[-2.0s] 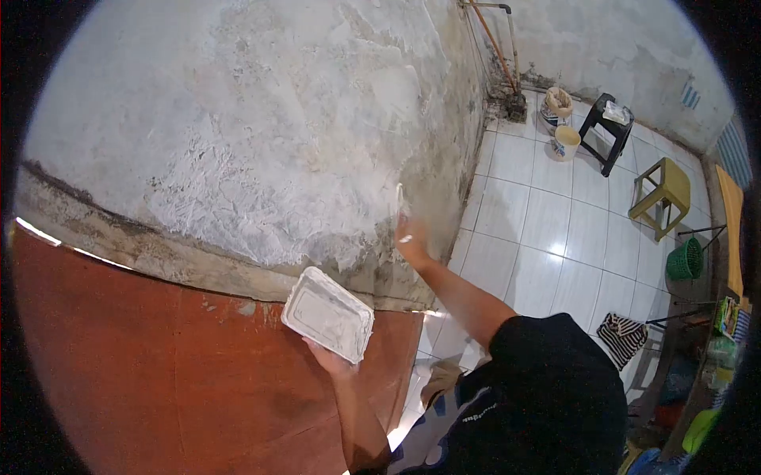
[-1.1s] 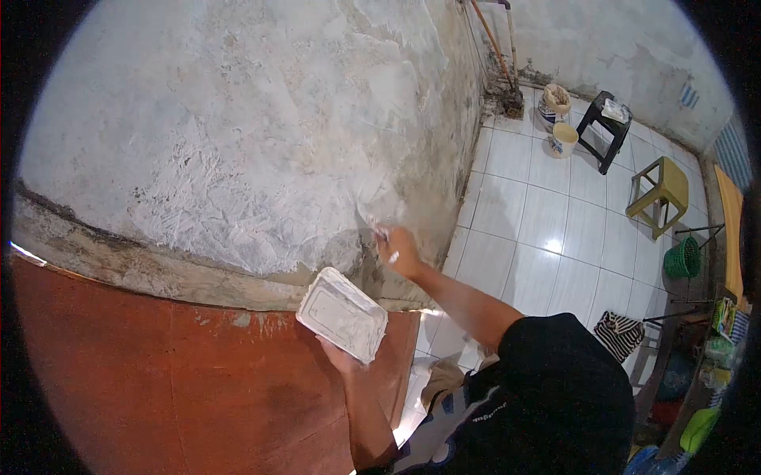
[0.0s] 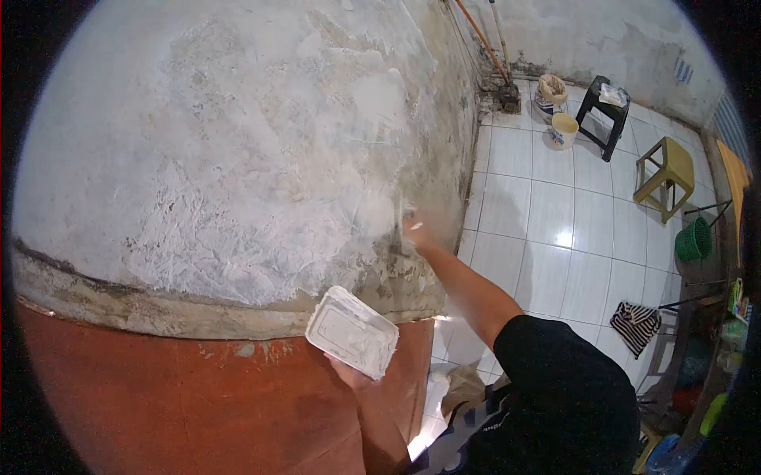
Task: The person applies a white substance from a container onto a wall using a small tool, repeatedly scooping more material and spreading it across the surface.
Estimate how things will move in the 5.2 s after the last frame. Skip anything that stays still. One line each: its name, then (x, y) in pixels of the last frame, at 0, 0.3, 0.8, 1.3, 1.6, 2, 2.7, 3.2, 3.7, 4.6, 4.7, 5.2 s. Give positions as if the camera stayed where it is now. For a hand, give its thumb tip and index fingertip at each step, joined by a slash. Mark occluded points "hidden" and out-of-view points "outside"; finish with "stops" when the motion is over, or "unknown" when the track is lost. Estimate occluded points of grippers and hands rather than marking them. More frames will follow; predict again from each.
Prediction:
white rectangular plastic putty tray: (352, 332) (350, 340) (352, 334) (344, 341) (344, 335) (346, 328) (343, 334) (343, 323) (345, 319) (346, 319) (343, 324) (328, 339)
wide putty knife: (401, 211) (363, 245) (408, 203) (365, 261) (406, 222) (383, 246) (367, 249) (411, 206) (390, 238) (415, 214) (410, 204) (370, 280)
left hand: (322, 353)/(333, 321) (319, 358)/(331, 328) (318, 355)/(328, 322) (312, 358)/(324, 330) (311, 354)/(323, 320) (328, 346)/(329, 314) (311, 351)/(320, 320) (309, 341)/(320, 306) (316, 337)/(319, 304) (324, 334)/(325, 306) (316, 342)/(318, 313) (297, 359)/(306, 328)
right hand: (406, 217)/(408, 218) (375, 256)/(373, 249) (413, 214)/(414, 214) (377, 273)/(373, 267) (409, 234)/(413, 230) (394, 261)/(390, 251) (376, 263)/(373, 258) (410, 219)/(413, 216) (407, 256)/(401, 243) (424, 222)/(428, 221) (412, 207)/(416, 210) (394, 294)/(382, 287)

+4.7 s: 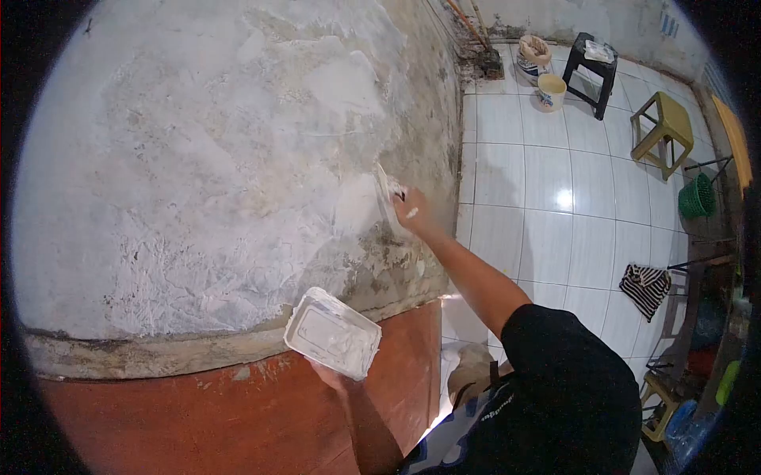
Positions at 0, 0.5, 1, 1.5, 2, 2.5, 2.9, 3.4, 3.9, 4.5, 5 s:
white rectangular plastic putty tray: (333, 334) (322, 348) (304, 371) (299, 379) (295, 383) (294, 388) (299, 368) stops
wide putty knife: (390, 194) (357, 281) (316, 252) (343, 207) (355, 220) (347, 186) (346, 246) (338, 286) (376, 191) (388, 213) (333, 258)
left hand: (308, 356)/(307, 325) (294, 372)/(300, 340) (277, 392)/(282, 358) (273, 403)/(272, 366) (272, 408)/(268, 372) (271, 411)/(267, 376) (274, 394)/(273, 357) (276, 393)/(276, 357) (278, 399)/(275, 362) unknown
right hand: (392, 197)/(398, 199) (384, 293)/(371, 287) (336, 282)/(324, 269) (352, 209)/(347, 198) (366, 224)/(361, 212) (351, 201)/(350, 192) (365, 262)/(357, 251) (357, 297)/(351, 290) (376, 202)/(384, 202) (396, 219)/(401, 220) (355, 292)/(342, 281)

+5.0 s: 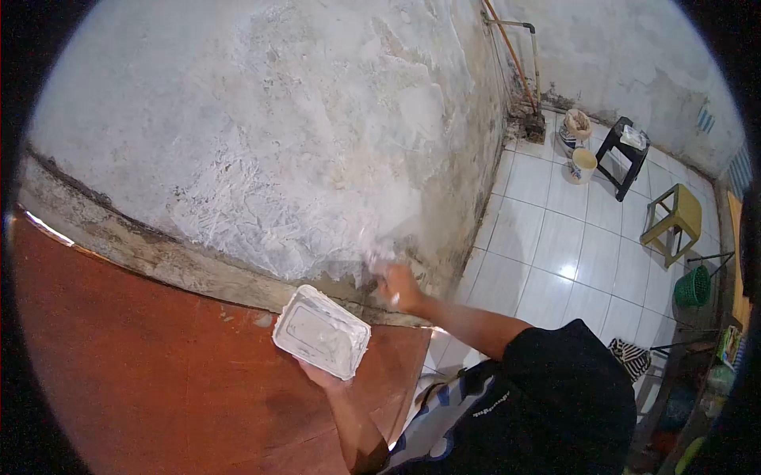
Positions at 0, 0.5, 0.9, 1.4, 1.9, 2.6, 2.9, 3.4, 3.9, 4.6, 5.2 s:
white rectangular plastic putty tray: (321, 332) (323, 325) (323, 329) (324, 334) (325, 340) (329, 336) (328, 339) (336, 329) (337, 331) (338, 335) (334, 339)
wide putty knife: (373, 248) (390, 206) (395, 240) (368, 291) (413, 197) (406, 222) (394, 235) (423, 231) (386, 221) (423, 209) (391, 263)
right hand: (383, 283)/(375, 270) (401, 225)/(397, 210) (413, 257)/(404, 249) (395, 307)/(381, 300) (418, 205)/(419, 197) (415, 241)/(409, 233) (395, 255)/(393, 243) (426, 238)/(425, 233) (391, 240)/(391, 236) (425, 220)/(426, 216) (395, 286)/(392, 278)

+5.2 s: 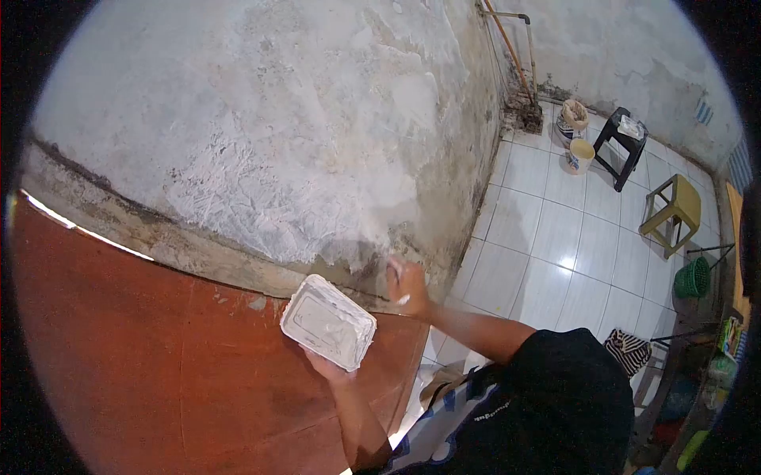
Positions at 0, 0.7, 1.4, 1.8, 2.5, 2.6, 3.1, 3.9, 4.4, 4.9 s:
white rectangular plastic putty tray: (328, 323) (331, 323) (310, 342) (309, 336) (304, 348) (305, 346) (305, 347) (305, 348) (309, 363) (315, 355)
wide putty knife: (385, 247) (375, 244) (343, 226) (391, 221) (347, 258) (366, 224) (355, 231) (375, 223) (363, 194) (375, 242)
left hand: (296, 336)/(307, 307) (300, 336)/(311, 307) (281, 354)/(286, 325) (279, 356)/(284, 321) (275, 369)/(280, 333) (277, 368)/(282, 334) unknown
right hand: (389, 270)/(387, 262) (383, 265)/(382, 259) (356, 256)/(354, 248) (392, 232)/(392, 229) (374, 271)/(362, 262) (387, 233)/(381, 223) (373, 241)/(370, 236) (388, 237)/(386, 232) (370, 219)/(368, 210) (385, 270)/(380, 259)

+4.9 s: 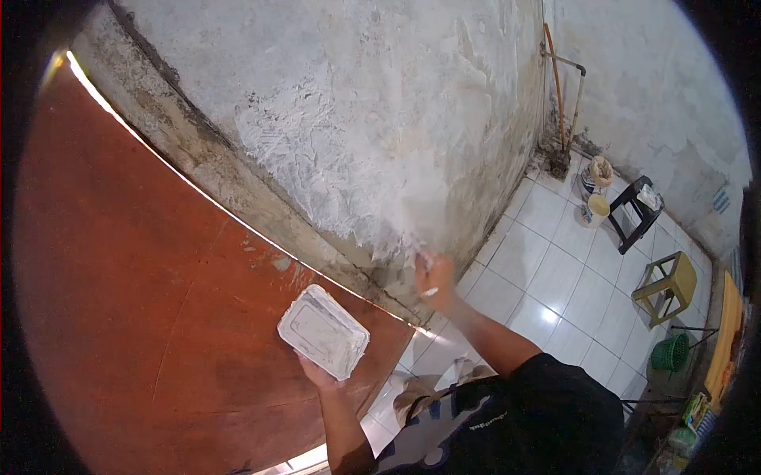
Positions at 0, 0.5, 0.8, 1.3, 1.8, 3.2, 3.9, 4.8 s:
white rectangular plastic putty tray: (323, 332) (331, 349) (335, 348) (338, 341) (348, 358) (356, 336) stops
wide putty knife: (411, 236) (388, 297) (366, 243) (377, 308) (373, 389) (397, 262) (399, 252) (415, 263)
left hand: (293, 343)/(302, 315) (305, 359)/(315, 336) (307, 354)/(321, 332) (314, 354)/(329, 332) (325, 377)/(333, 346) (338, 344)/(348, 335) stops
right hand: (414, 265)/(411, 254) (399, 323)/(393, 310) (375, 266)/(370, 251) (394, 306)/(393, 306) (372, 374)/(381, 368) (393, 285)/(398, 281) (406, 245)/(404, 244) (416, 273)/(418, 268)

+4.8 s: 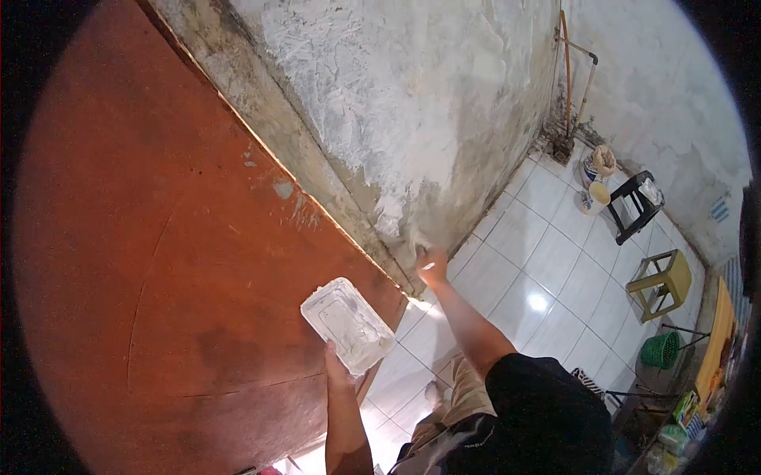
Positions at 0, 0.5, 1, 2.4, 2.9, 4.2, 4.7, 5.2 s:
white rectangular plastic putty tray: (347, 327) (347, 320) (350, 316) (351, 315) (351, 315) (331, 327) stops
wide putty knife: (417, 240) (389, 216) (399, 241) (414, 187) (433, 205) (400, 182) (420, 228) (342, 225)
left hand: (326, 339)/(340, 323) (331, 331)/(346, 316) (334, 326)/(345, 310) (336, 327)/(343, 306) (334, 329)/(343, 307) (313, 346)/(324, 319) (313, 340)/(324, 324) (311, 348)/(320, 329)
right hand: (418, 251)/(420, 245) (407, 207)/(403, 208) (401, 257)/(406, 260) (415, 212)/(419, 204) (435, 224)/(432, 222) (411, 215)/(409, 193) (416, 240)/(416, 239) (379, 228)/(374, 210)

